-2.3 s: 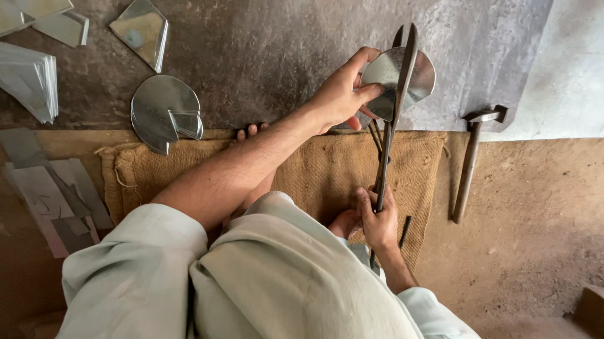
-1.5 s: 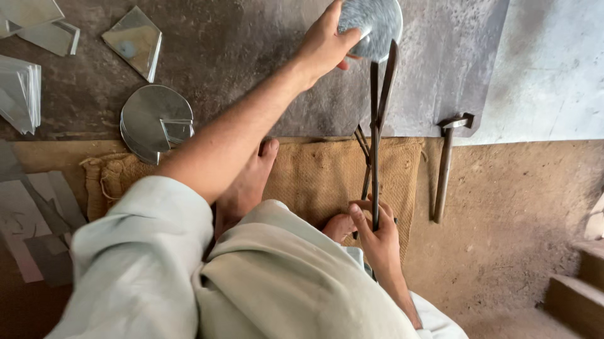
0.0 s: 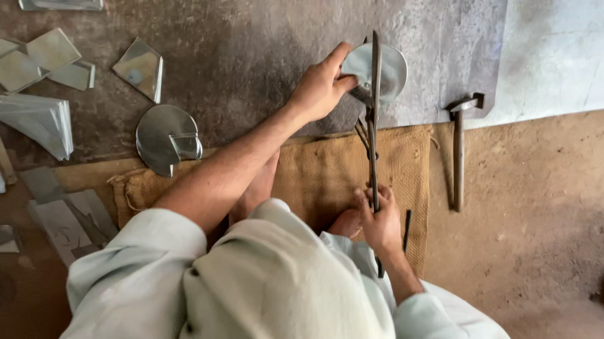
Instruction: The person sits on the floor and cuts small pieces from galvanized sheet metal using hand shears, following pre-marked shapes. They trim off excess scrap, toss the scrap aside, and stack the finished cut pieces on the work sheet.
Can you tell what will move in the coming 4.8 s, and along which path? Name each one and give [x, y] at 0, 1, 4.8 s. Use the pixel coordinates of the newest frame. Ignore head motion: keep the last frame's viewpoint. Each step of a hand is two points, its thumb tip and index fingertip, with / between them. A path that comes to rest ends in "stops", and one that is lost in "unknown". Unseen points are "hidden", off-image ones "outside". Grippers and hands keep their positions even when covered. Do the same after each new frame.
round sheet metal disc: [375, 74] [373, 92] hidden
left hand: [356, 82]/[354, 60] [357, 99]/[354, 72] unknown

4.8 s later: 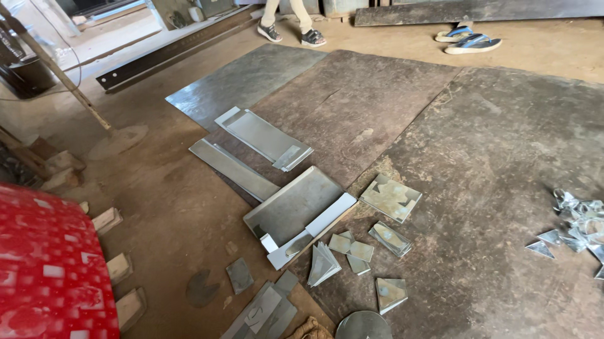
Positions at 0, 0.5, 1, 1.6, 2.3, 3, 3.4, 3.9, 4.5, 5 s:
stack of notched metal discs: [363, 327] [363, 327] [363, 327] outside outside outside outside outside outside outside
dark notched disc template: [202, 287] [202, 287] [202, 287] [202, 287] [202, 287] [202, 287] [196, 287] [338, 281] hidden hidden

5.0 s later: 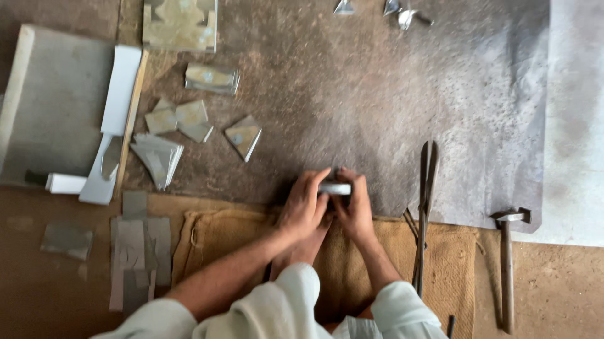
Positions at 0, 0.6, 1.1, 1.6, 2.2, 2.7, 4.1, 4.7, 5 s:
long metal hand shears: [423, 221] [423, 221] hidden hidden [433, 214] [423, 216] [426, 211] stops
stack of notched metal discs: [334, 188] [264, 173] [61, 80] [80, 67] [78, 62] stops
stack of kite-shaped metal blanks: [243, 137] [243, 137] [243, 137] [243, 137] [243, 137] [258, 143] [335, 159] [339, 151] [339, 151]
rounded triangular metal template: [242, 138] [242, 138] [242, 138] [242, 138] [242, 138] [255, 144] [318, 240] stops
left hand: [326, 194]/[326, 170] [253, 172]/[241, 157] [47, 77]/[18, 92] [60, 56]/[27, 72] [233, 135]/[220, 120] [266, 152]/[243, 136] [330, 170]/[322, 159] [364, 218]/[377, 189] [353, 219]/[365, 193]
right hand: [334, 193]/[342, 173] [289, 188]/[291, 171] unknown

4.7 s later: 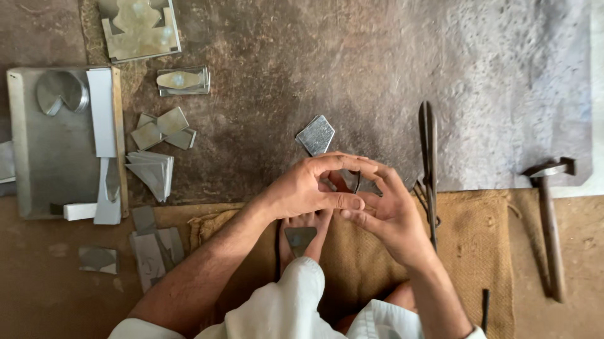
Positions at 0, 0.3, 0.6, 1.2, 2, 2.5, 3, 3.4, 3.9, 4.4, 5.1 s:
stack of kite-shaped metal blanks: [315, 136] [315, 136] [315, 136] [315, 136] [303, 118] [297, 124] stops
rounded triangular metal template: [300, 239] [300, 239] [300, 239] [300, 239] [300, 239] [300, 239] [300, 239] [299, 236] [295, 239] [332, 183] [332, 187]
kite-shaped sheet metal blank: [357, 182] [352, 190] [348, 194] [351, 162] [369, 144] [363, 143] [365, 141] [366, 136] [368, 151] [350, 174] [347, 179]
left hand: [356, 205]/[369, 170] [345, 207]/[357, 176] [344, 210]/[353, 179] [344, 152]/[349, 143] [313, 138]/[308, 115] [358, 157]/[350, 127] [360, 154]/[351, 122] [303, 240]/[287, 214] [302, 245]/[288, 223] [332, 179]/[324, 171] [331, 183]/[322, 177]
right hand: [350, 214]/[361, 164] [349, 219]/[354, 168] [345, 223]/[349, 172] [380, 158]/[376, 148] [380, 154]/[379, 147] [373, 147]/[378, 129] [376, 150]/[383, 126] [383, 144]/[375, 128] [372, 163]/[378, 159] [347, 195]/[368, 169] [342, 202]/[365, 174]

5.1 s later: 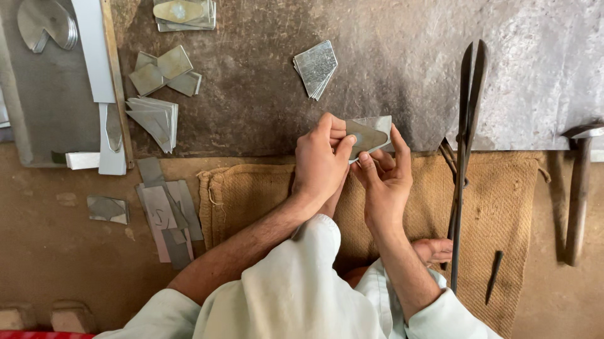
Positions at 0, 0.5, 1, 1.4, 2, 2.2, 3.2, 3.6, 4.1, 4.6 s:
rounded triangular metal template: [364, 137] [371, 141] [413, 145] [435, 52] [443, 95] [444, 95] [453, 94] [455, 92] [450, 105] [449, 118]
kite-shaped sheet metal blank: [371, 133] [372, 134] [409, 136] [433, 46] [442, 87] [442, 89] [455, 87] [454, 85] [448, 100] [443, 111]
left hand: [353, 136]/[343, 130] [361, 146]/[353, 133] [399, 149]/[390, 133] [428, 63]/[411, 55] [437, 106]/[422, 98] [435, 107]/[421, 98] [445, 101]/[441, 75] [441, 102]/[438, 76] [436, 116]/[432, 91] [438, 126]/[434, 96]
right hand: [363, 157]/[391, 128] [378, 163]/[397, 127] [409, 175]/[428, 154] [437, 243]/[451, 244] [451, 235]/[443, 222] [441, 229]/[438, 220] [444, 228]/[438, 231] [441, 221]/[443, 222] [439, 223]/[441, 220] [430, 231]/[438, 224]

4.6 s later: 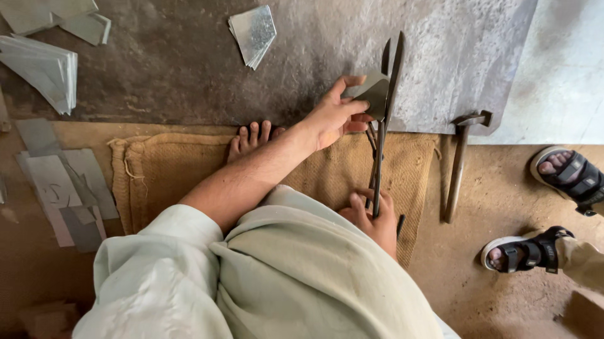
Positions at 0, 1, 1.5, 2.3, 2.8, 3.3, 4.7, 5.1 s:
rounded triangular metal template: [374, 98] [371, 107] [370, 113] [366, 102] [365, 97] [367, 96] [377, 81] [376, 90]
kite-shaped sheet metal blank: [369, 92] [368, 101] [368, 107] [367, 98] [369, 94] [370, 93] [378, 79] [377, 88]
left hand: [364, 105]/[362, 77] [362, 117]/[358, 94] [361, 122]/[359, 98] [353, 106]/[366, 80] [354, 94]/[369, 70] [355, 97]/[355, 89] [378, 71]/[382, 61] [374, 82]/[378, 73]
right hand: [354, 198]/[360, 193] [352, 195]/[359, 200] [355, 198]/[358, 201] [363, 199]/[360, 198] [363, 195]/[370, 195] [365, 194]/[375, 185] [366, 192]/[372, 189] [365, 193]/[366, 187]

